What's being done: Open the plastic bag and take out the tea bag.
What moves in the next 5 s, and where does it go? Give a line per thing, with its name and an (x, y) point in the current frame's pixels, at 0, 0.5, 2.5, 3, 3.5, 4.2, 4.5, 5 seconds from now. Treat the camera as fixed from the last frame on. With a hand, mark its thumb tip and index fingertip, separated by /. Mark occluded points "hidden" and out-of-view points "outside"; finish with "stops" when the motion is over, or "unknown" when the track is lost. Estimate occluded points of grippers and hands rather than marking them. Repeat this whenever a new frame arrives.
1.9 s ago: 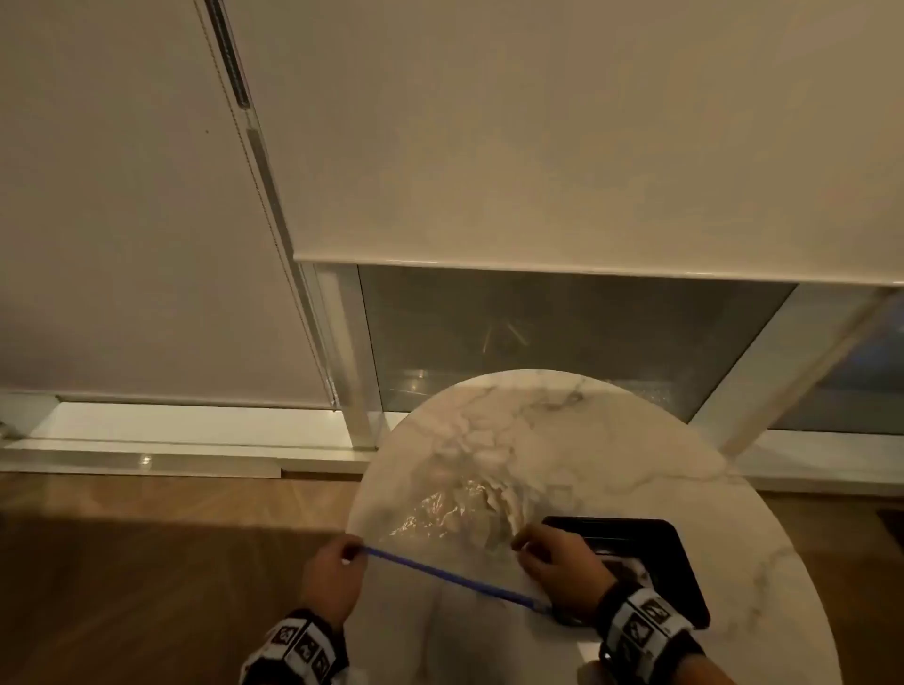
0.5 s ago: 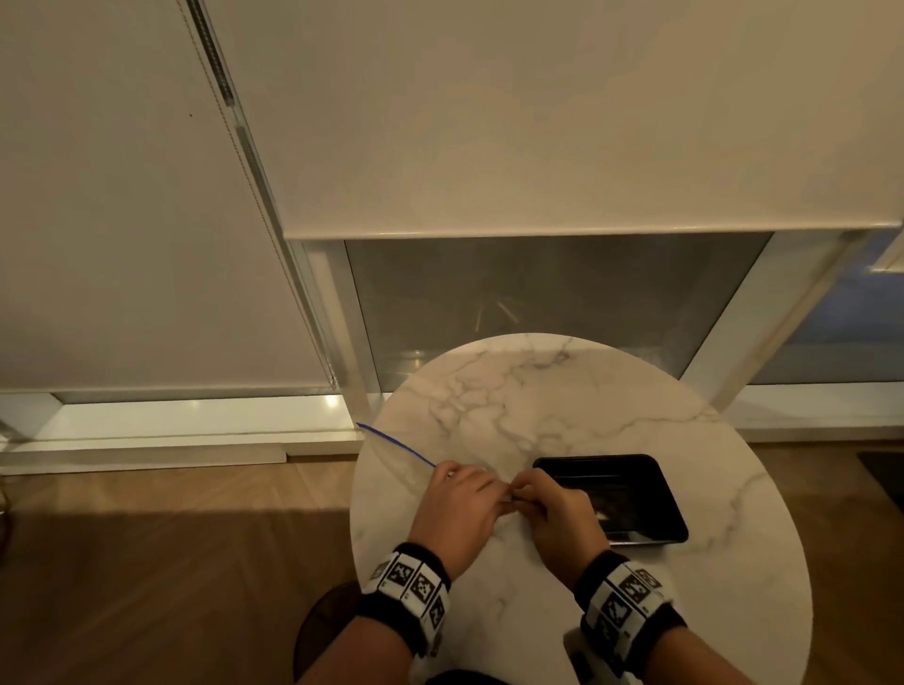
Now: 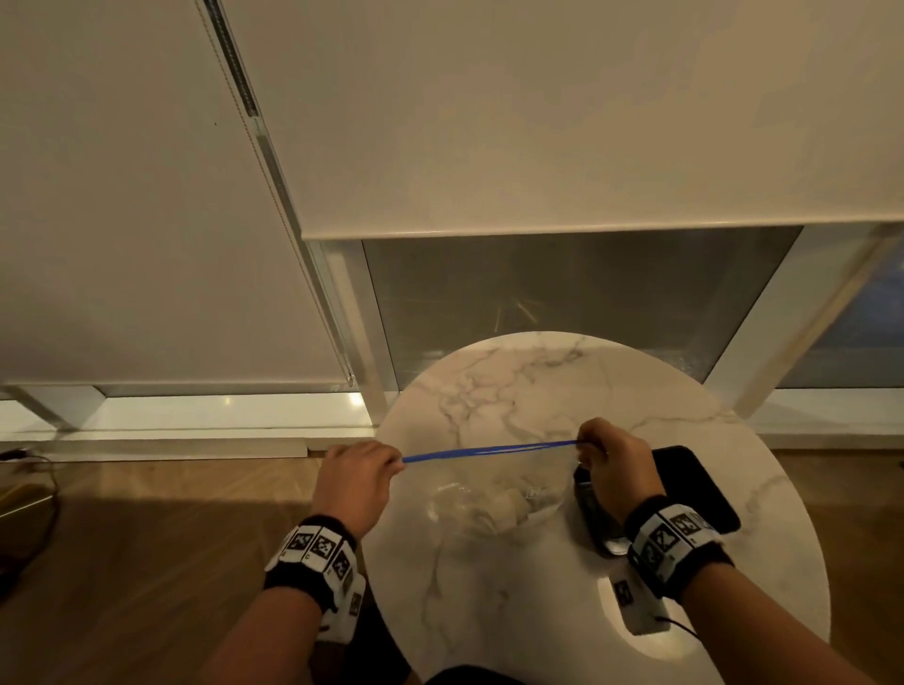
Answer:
clear zip bag with blue seal: (492, 494) (482, 492) (485, 446) (484, 441) (483, 435) (477, 443) stops
bunch of white tea bags: hidden hidden hidden hidden hidden (520, 496) (548, 505) (570, 531)
left hand: (399, 463)/(399, 469) (430, 467)/(442, 464) (451, 529)/(464, 470) unknown
right hand: (590, 449)/(583, 451) (526, 463)/(519, 444) (488, 468)/(495, 470) unknown

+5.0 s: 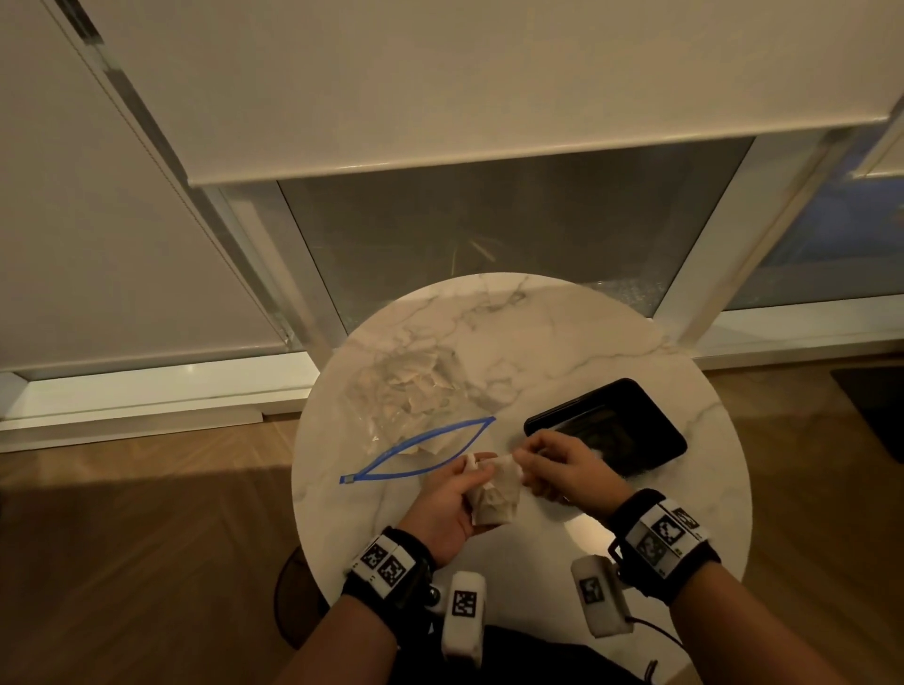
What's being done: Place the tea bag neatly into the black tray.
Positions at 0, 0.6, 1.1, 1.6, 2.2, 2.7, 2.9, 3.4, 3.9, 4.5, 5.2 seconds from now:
black tray: (610, 431) (598, 464) (583, 481) stops
bunch of white tea bags: (494, 490) (477, 505) (489, 513) (467, 501) (432, 508) (428, 511) (431, 510) (454, 500) (470, 471) (451, 463) (441, 460)
white tea bag: hidden hidden hidden (512, 487) (524, 459) (524, 455) stops
white tea bag: hidden hidden hidden hidden hidden hidden hidden hidden hidden (499, 477) (527, 463)
left hand: (494, 471)/(499, 462) (475, 480)/(481, 480) (481, 497)/(490, 489) (467, 495)/(465, 471) (427, 500)/(429, 480) (421, 500)/(424, 483) (425, 498)/(428, 482) (450, 494)/(448, 471) (466, 470)/(462, 448) (443, 468)/(442, 447) (432, 463)/(427, 443)
right hand: (514, 457)/(518, 463) (559, 517)/(544, 507) (520, 489)/(516, 497) (527, 494)/(534, 494) (542, 465)/(536, 460) (535, 456)/(539, 452) (536, 458)/(541, 453) (546, 462)/(555, 452) (485, 486)/(489, 487) (512, 479)/(509, 476) (531, 476)/(534, 472)

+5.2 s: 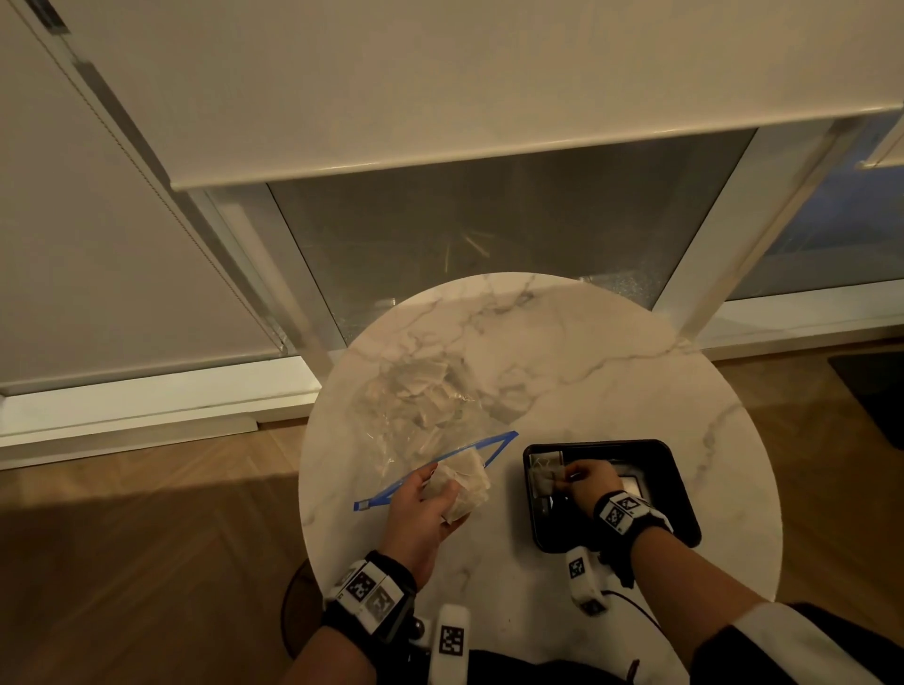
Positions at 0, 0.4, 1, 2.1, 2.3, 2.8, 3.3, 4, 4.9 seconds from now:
bunch of white tea bags: (463, 482) (467, 482) (488, 484) (478, 479) (477, 480) (478, 478) (480, 476) (481, 483) (470, 486)
white tea bag: hidden hidden hidden hidden hidden hidden hidden (521, 474) (546, 489)
left hand: (454, 485)/(447, 464) (460, 483)/(454, 462) (479, 485)/(479, 471) (468, 484)/(466, 468) (467, 481)/(465, 466) (469, 481)/(467, 466) (470, 480)/(467, 465) (489, 480)/(483, 460) (465, 480)/(455, 461)
right hand: (552, 490)/(556, 485) (548, 480)/(554, 476) (556, 476)/(556, 476) (553, 485)/(560, 476) (554, 482)/(558, 478) (548, 481)/(563, 472) (554, 486)/(565, 475) (524, 470)/(522, 473) (551, 497)/(557, 488)

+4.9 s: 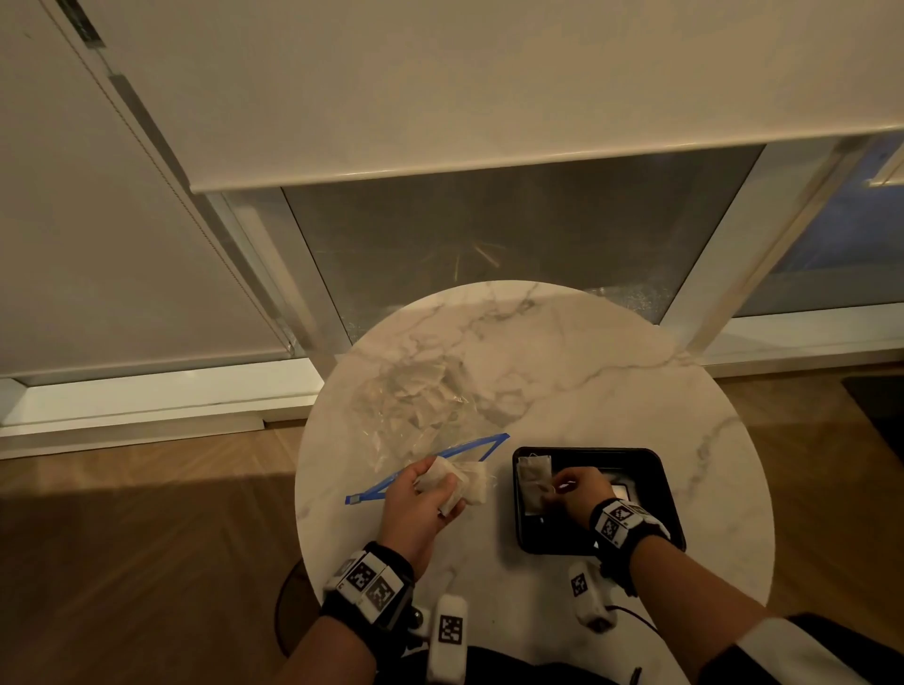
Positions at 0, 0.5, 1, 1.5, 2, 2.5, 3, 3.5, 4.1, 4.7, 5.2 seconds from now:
bunch of white tea bags: (458, 483) (457, 483) (471, 488) (478, 490) (445, 497) (438, 499) (445, 495) (447, 491) (466, 486) hidden hidden
white tea bag: hidden hidden hidden (508, 485) (543, 511) (532, 510) (528, 503) stops
white tea bag: hidden hidden hidden hidden hidden hidden hidden hidden hidden (530, 498) (528, 518)
left hand: (452, 476)/(444, 457) (452, 479)/(445, 461) (464, 481)/(464, 469) (485, 486)/(488, 477) (448, 490)/(451, 482) (440, 492)/(444, 485) (447, 487)/(449, 480) (449, 486)/(452, 477) (468, 482)/(473, 475) (472, 485)/(472, 482) (448, 490)/(454, 491)
right hand: (541, 501)/(547, 492) (539, 495)/(547, 487) (551, 478)/(555, 474) (512, 493)/(512, 485) (556, 515)/(555, 508) (546, 519)/(548, 510) (542, 508)/(544, 503) (539, 503)/(545, 495) (526, 474)/(527, 478) (540, 503)/(544, 497) (540, 521)/(542, 513)

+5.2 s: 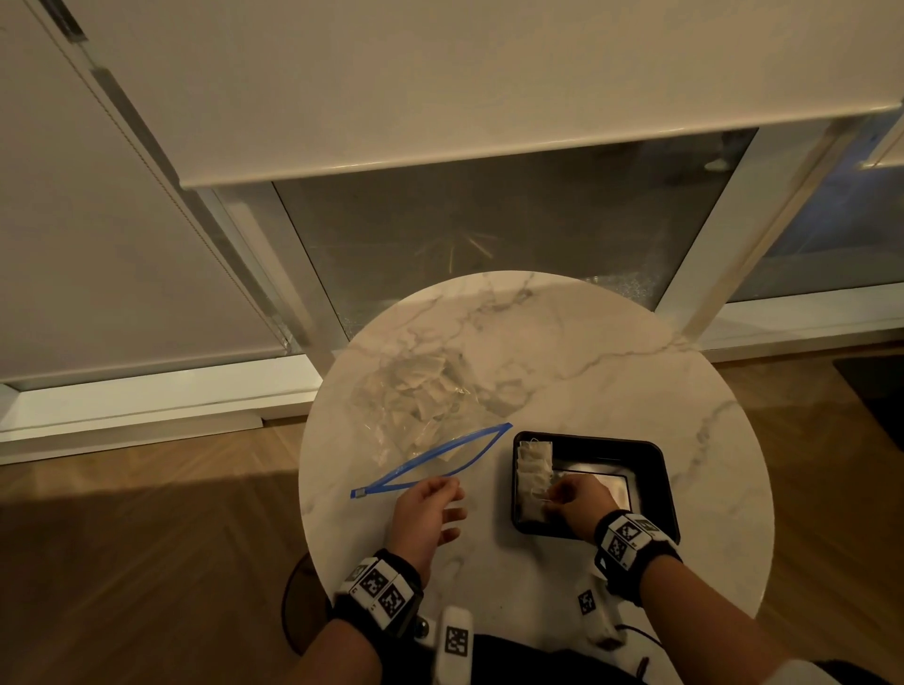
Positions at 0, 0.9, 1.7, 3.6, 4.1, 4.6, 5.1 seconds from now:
clear zip bag with blue seal: (421, 405) (421, 405) (414, 410) (388, 435) (390, 429) (379, 436) (383, 438)
bunch of white tea bags: hidden hidden hidden hidden (406, 452) (442, 497) (458, 531)
left hand: (453, 481)/(458, 481) (433, 493)/(435, 494) (382, 458)/(380, 429) (392, 531)/(397, 456) (369, 506)/(381, 442) (397, 503)/(404, 498) (459, 532)/(459, 511)
right hand: (544, 508)/(546, 500) (549, 483)/(549, 478) (446, 459)/(447, 445) (402, 452)/(417, 424) (399, 462)/(404, 451) (444, 510)/(444, 499) (459, 537)/(452, 528)

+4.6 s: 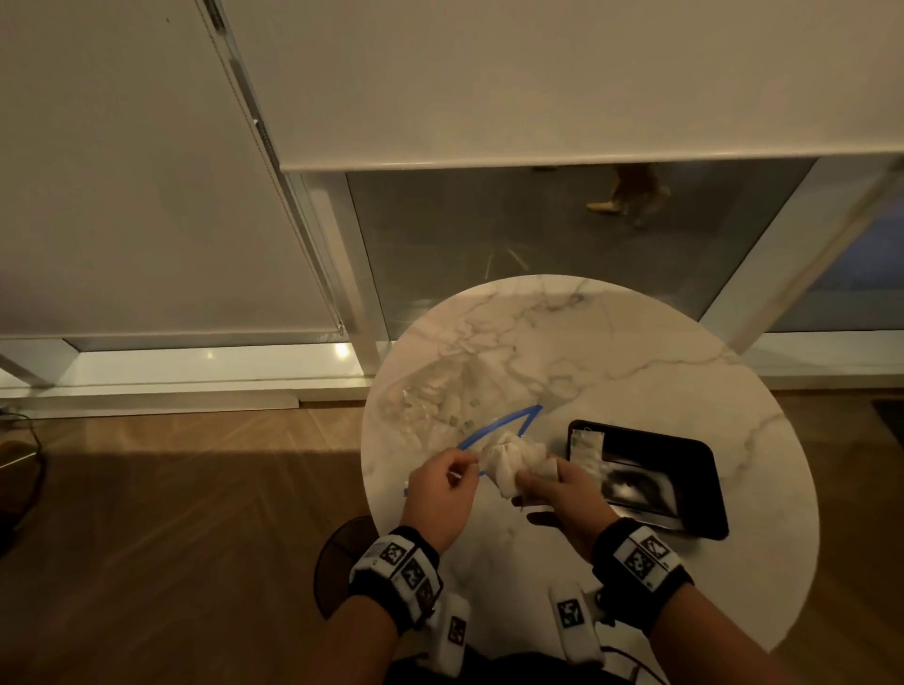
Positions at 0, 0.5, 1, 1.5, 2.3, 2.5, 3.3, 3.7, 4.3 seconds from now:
bunch of white tea bags: (514, 462) (531, 492) (506, 474) (506, 465) (515, 461) (512, 462) (522, 468) (518, 465) (512, 466)
white tea bag: hidden hidden (555, 476) (588, 448) (591, 489) (587, 487) hidden hidden hidden
left hand: (473, 462)/(478, 459) (533, 491)/(532, 474) (511, 472)/(512, 459) (508, 460)/(512, 448) (511, 452)/(517, 447) (510, 452)/(513, 447) (509, 448)/(527, 449) (518, 468)/(528, 459) (514, 470)/(523, 463)
right hand: (516, 473)/(514, 464) (532, 496)/(524, 489) (553, 479)/(548, 472) (591, 444)/(586, 448) (588, 481)/(598, 479) (595, 487)/(590, 483) (546, 444)/(544, 448) (535, 466)/(534, 468) (567, 469)/(565, 470)

